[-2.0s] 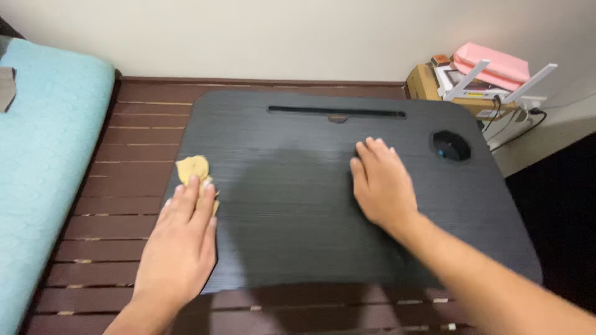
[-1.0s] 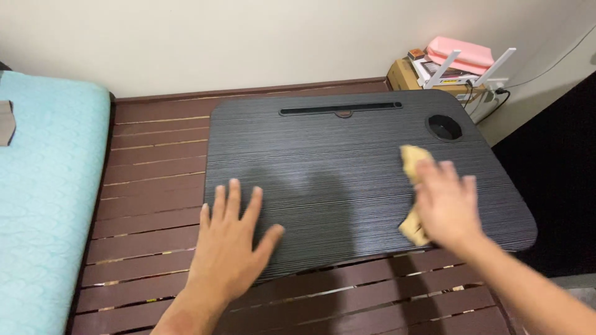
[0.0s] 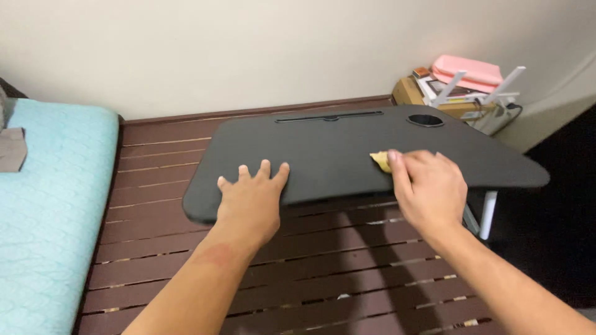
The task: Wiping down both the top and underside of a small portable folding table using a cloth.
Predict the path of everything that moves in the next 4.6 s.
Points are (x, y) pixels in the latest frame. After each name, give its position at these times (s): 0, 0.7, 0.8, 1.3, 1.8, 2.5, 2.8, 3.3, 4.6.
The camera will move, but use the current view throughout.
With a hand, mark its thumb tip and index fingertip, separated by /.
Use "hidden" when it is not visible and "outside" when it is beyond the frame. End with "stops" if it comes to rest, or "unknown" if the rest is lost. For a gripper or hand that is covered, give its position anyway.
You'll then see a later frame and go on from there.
black folding lap table: (349, 154) (340, 98) (337, 94) (332, 87) (324, 86) (316, 114) (313, 116) (328, 119) (355, 133)
yellow cloth: (383, 161) (367, 92) (399, 87) (314, 87) (342, 84) (358, 82) (365, 82) (377, 81) (463, 98)
black cup holder insert: (425, 120) hidden hidden hidden hidden hidden hidden (397, 138) (411, 142)
left hand: (265, 212)/(285, 165) (245, 125)/(259, 112) (245, 121)/(257, 110) (247, 115)/(259, 105) (248, 114)/(255, 114) (236, 130)/(243, 124) (240, 135)/(240, 121) (318, 115)/(306, 101) (345, 111)/(352, 94)
right hand: (392, 155)/(397, 164) (370, 79)/(379, 96) (410, 72)/(412, 83) (315, 64)/(324, 87) (336, 96)/(347, 82) (359, 119)/(350, 102) (353, 114)/(353, 97) (388, 104)/(379, 75) (453, 122)/(463, 111)

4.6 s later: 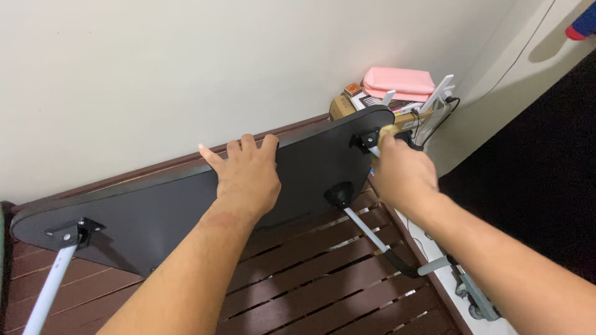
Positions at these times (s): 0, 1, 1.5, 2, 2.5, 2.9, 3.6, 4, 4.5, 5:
black folding lap table: (265, 209) (251, 196) (250, 196) (243, 193) (242, 193) (248, 191) (249, 192) (248, 187) (250, 190) (243, 181)
yellow cloth: (387, 135) (381, 174) (427, 218) (369, 136) (382, 166) (383, 157) (401, 165) (461, 174) (381, 130) (377, 132)
black cup holder insert: (340, 195) (332, 191) (331, 194) (327, 189) (328, 189) (331, 190) (330, 191) (330, 186) (334, 190) (326, 177)
left hand: (261, 172)/(267, 149) (259, 168)/(266, 143) (253, 174)/(261, 141) (258, 169)/(266, 140) (260, 169)/(265, 142) (257, 166)/(263, 136) (253, 159)/(259, 136) (253, 161)/(261, 133) (249, 160)/(256, 134) (150, 164)/(134, 138)
right hand: (382, 162)/(391, 148) (386, 145)/(378, 165) (400, 201)/(419, 194) (381, 183)/(369, 137) (380, 117)/(377, 141) (375, 128)/(377, 132) (426, 182)/(417, 146) (406, 154)/(400, 172) (393, 166)/(383, 127) (389, 117)/(378, 92)

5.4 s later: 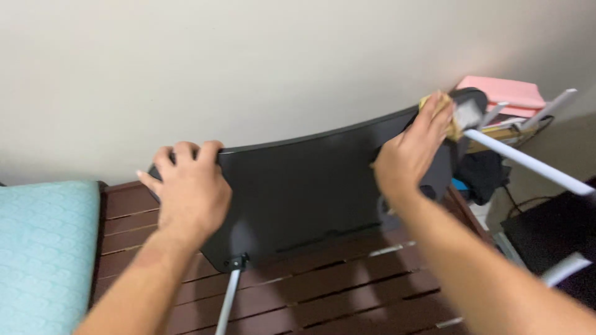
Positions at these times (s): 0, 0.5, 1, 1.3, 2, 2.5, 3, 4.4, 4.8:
black folding lap table: (317, 191) (330, 185) (324, 186) (316, 185) (320, 200) (323, 208) (328, 214) (349, 236) (351, 234)
yellow cloth: (447, 116) (283, 201) (340, 175) (231, 214) (204, 218) (202, 274) outside (259, 227) (302, 210)
black cup holder insert: (429, 211) (407, 197) (409, 201) (401, 202) hidden hidden hidden hidden hidden
left hand: (216, 175)/(218, 148) (208, 183)/(216, 142) (207, 187)/(216, 138) (252, 198)/(192, 114) (152, 227)/(145, 209) (206, 219)/(172, 223) (169, 312)/(131, 327) (258, 199)/(253, 228) (279, 210)/(254, 193)
right hand: (411, 127)/(433, 91) (303, 175)/(272, 130) (283, 149)/(261, 133) (204, 144)/(203, 124) (263, 178)/(281, 153) (261, 192)/(279, 153) (262, 199)/(277, 156) (290, 279)/(269, 182) (300, 190)/(300, 179)

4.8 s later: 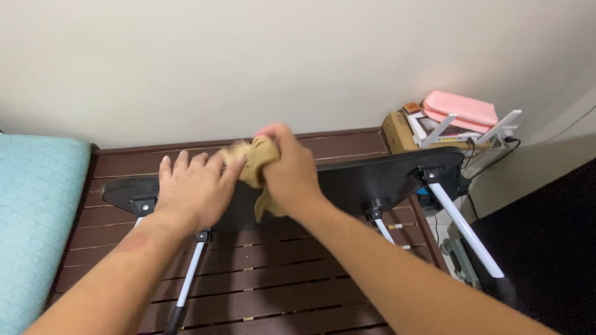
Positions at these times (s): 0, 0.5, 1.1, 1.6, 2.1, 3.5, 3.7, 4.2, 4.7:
black folding lap table: (303, 197) (284, 178) (286, 161) (283, 167) (288, 162) (283, 182) (278, 192) (283, 215) (297, 243)
yellow cloth: (258, 167) (292, 154) (266, 171) (326, 154) (245, 194) (316, 171) (294, 185) (268, 232) (281, 267)
left hand: (240, 166)/(223, 154) (247, 135)/(231, 133) (248, 122)/(241, 127) (249, 117)/(240, 126) (249, 117)/(241, 124) (259, 157)/(226, 150) (249, 176)/(227, 169) (232, 226)/(227, 216) (240, 277)/(220, 266)
right hand: (258, 149)/(260, 141) (302, 142)/(295, 147) (231, 178)/(240, 180) (333, 144)/(334, 144) (248, 194)/(247, 187) (359, 160)/(344, 155) (334, 154)/(322, 158) (298, 190)/(293, 198) (322, 229)/(311, 227)

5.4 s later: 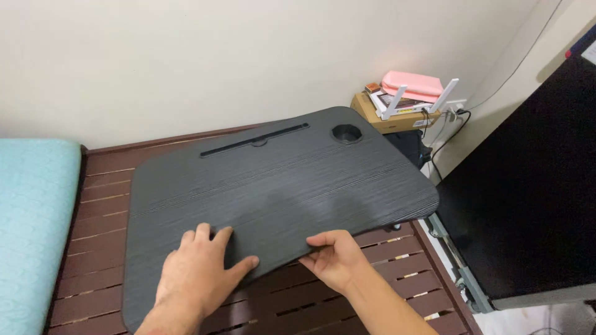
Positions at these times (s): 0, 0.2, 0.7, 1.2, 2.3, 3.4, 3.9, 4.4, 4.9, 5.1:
black folding lap table: (275, 205) (278, 210) (279, 211) (278, 212) (272, 190) (295, 186) (277, 194) (269, 196) (266, 193) (271, 186)
yellow cloth: (299, 264) (311, 284) (352, 300) (348, 139) (348, 146) (308, 113) (285, 131) (328, 148) (334, 128) (308, 102)
black cup holder insert: (346, 134) (352, 145) (354, 146) hidden (339, 132) (283, 108) (263, 116) (265, 117) (242, 106) (213, 109)
left hand: (255, 261)/(224, 232) (257, 277)/(230, 244) (250, 277)/(234, 257) (233, 227)/(211, 207) (266, 141)/(245, 127) (203, 149)/(197, 185) (186, 159)/(180, 185) (220, 137)/(199, 143) (201, 139)/(178, 151) (185, 154)/(162, 171)
right hand: (312, 238)/(304, 233) (318, 258)/(313, 258) (339, 283)/(337, 283) (341, 146)/(353, 139) (339, 137)/(367, 121) (287, 100)/(296, 82) (275, 112)/(280, 99) (310, 164)/(324, 145) (321, 136)/(337, 120) (299, 108)/(307, 93)

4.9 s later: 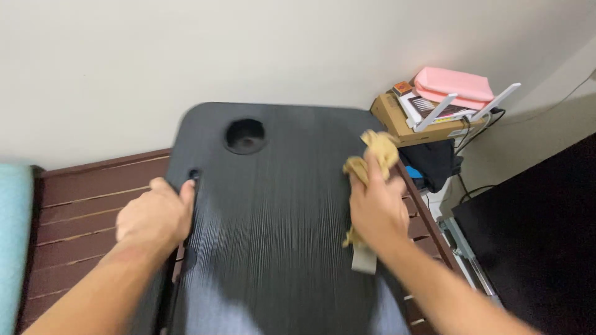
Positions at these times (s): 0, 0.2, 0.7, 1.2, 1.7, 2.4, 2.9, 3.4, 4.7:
black folding lap table: (279, 256) (286, 247) (303, 253) (294, 249) (302, 248) (293, 220) (291, 210) stops
yellow cloth: (371, 167) (336, 131) (282, 129) (364, 177) (379, 184) (344, 136) (344, 133) (351, 138) (343, 180)
black cup holder insert: (245, 136) (204, 141) (166, 194) (168, 183) (171, 184) (174, 190) (151, 181) (151, 166) (151, 198)
left hand: (188, 182)/(156, 196) (166, 205)/(135, 227) (167, 269)/(132, 306) (230, 196)/(196, 197) (244, 186)/(195, 166) (219, 189)/(200, 178) (180, 197)/(165, 160) (182, 187)/(160, 148) (223, 199)/(165, 177)
right hand: (355, 180)/(373, 155) (325, 140)/(334, 116) (281, 144)/(276, 124) (357, 190)/(362, 163) (357, 179)/(376, 181) (319, 137)/(333, 133) (318, 136)/(330, 127) (322, 144)/(336, 127) (315, 198)/(330, 166)

